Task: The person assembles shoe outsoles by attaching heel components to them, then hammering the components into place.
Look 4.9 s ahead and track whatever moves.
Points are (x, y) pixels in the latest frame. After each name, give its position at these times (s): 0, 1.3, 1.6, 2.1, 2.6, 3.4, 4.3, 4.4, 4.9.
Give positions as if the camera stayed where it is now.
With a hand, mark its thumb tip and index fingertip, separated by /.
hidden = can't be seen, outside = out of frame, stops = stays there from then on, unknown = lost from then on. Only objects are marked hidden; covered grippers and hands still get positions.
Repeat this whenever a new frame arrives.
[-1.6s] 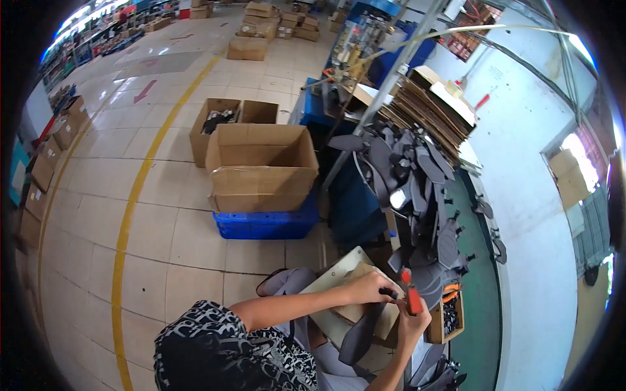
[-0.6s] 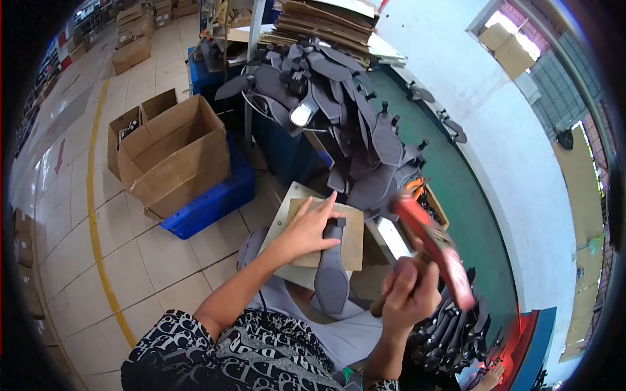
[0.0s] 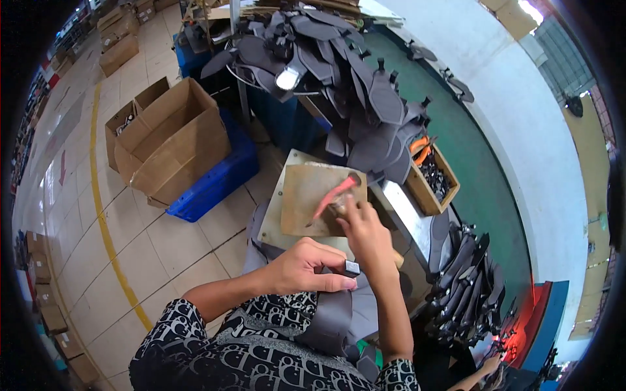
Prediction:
red-headed hammer with wooden handle: (342, 208) (350, 221) stops
dark gray heeled outsole: (333, 311) (339, 352) (345, 350) (319, 281) (279, 252) (279, 181) (132, 191) (126, 201) (128, 242)
left hand: (346, 284)/(346, 281) (352, 362)/(351, 358) (359, 348)/(357, 345) (338, 232)/(340, 205) (273, 226)/(287, 223) (297, 149)/(298, 164) (134, 164)/(141, 172) (130, 173)/(136, 180) (133, 232)/(140, 234)
right hand: (344, 222)/(353, 199) (377, 357)/(366, 331) (379, 347)/(357, 325) (323, 291)/(333, 261) (302, 272)/(301, 240) (374, 246)/(388, 237) (301, 310)/(301, 313) (306, 293)/(309, 298) (332, 294)/(337, 294)

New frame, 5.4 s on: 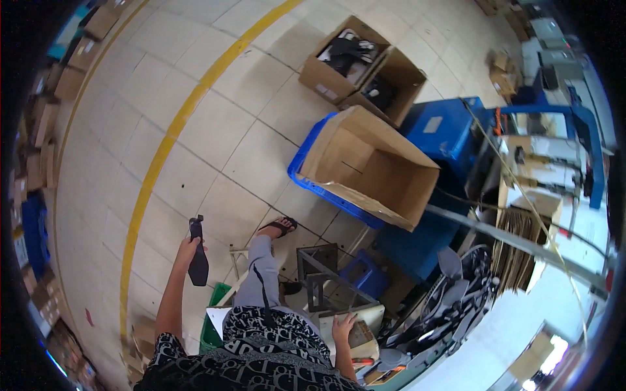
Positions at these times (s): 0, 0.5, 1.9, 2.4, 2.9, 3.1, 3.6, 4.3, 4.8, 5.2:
dark gray heeled outsole: (198, 254) (223, 306) (198, 276) (324, 188) (336, 140) (331, 143) stops
left hand: (198, 238)/(202, 242) (229, 293)/(229, 297) (206, 269)/(204, 271) (297, 186)/(299, 170) (191, 254)/(192, 254) (168, 200)/(166, 201) (390, 79)/(390, 77) (459, 305)/(455, 287) (463, 313)/(463, 306) (465, 315)/(467, 311)
right hand: (333, 315)/(349, 308) (351, 306)/(354, 307) (291, 273)/(282, 274) (321, 188)/(325, 186) (328, 155)/(329, 163) (323, 175)/(327, 173) (471, 341)/(471, 345) (459, 333)/(467, 332) (452, 334)/(464, 335) (454, 329)/(464, 333)

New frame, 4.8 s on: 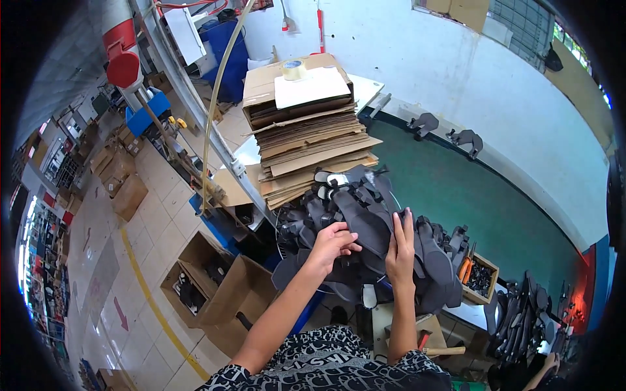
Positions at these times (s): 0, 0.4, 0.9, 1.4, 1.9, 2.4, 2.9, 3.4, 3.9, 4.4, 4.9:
bunch of dark gray outsoles: (379, 225) (371, 221) (341, 244) (336, 252) (351, 266) (431, 279) (403, 269) (388, 246) (380, 230) (376, 222) (385, 231)
dark gray heeled outsole: hidden hidden hidden hidden hidden (327, 263) (310, 251) (293, 246) (260, 249) (274, 305) (278, 309)
left hand: (355, 234)/(354, 227) (350, 239)/(353, 225) (321, 258)/(326, 244) (327, 259)/(326, 245) (337, 288)/(332, 271) (310, 257)/(307, 257) (282, 234)/(285, 235) (273, 241)/(276, 233) (245, 251)/(251, 247) (253, 298)/(265, 293) (277, 320)/(287, 306)
right hand: (397, 236)/(397, 215) (374, 250)/(387, 224) (351, 249)/(356, 228) (345, 254)/(347, 234) (361, 268)/(358, 262) (444, 262)/(438, 264) (406, 260)/(404, 263) (392, 238)/(393, 236) (376, 225)/(385, 212) (370, 240)/(387, 221) (393, 230)/(401, 225)

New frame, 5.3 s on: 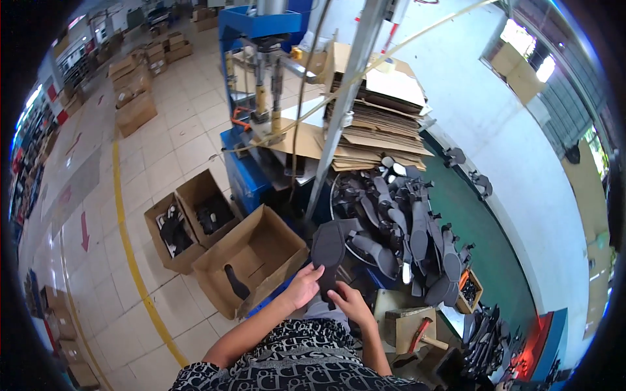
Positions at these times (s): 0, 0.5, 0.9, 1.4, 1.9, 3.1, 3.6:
dark gray heeled outsole: (327, 259) (289, 260) (258, 266) (229, 309) outside outside (213, 307)
dark gray heeled outsole: (350, 227) (336, 231) (355, 170) (253, 273) (255, 273) (249, 290) (228, 280)
left hand: (319, 266)/(330, 258) (284, 266)/(291, 262) (257, 271)/(262, 265) (228, 311)/(232, 307) outside outside (212, 311)/(214, 308)
right hand: (333, 291)/(335, 281) (355, 229)/(352, 223) (357, 190)/(359, 193) (260, 270)/(261, 269) (258, 283)/(260, 282) (245, 289)/(242, 287) (241, 286)/(241, 288)

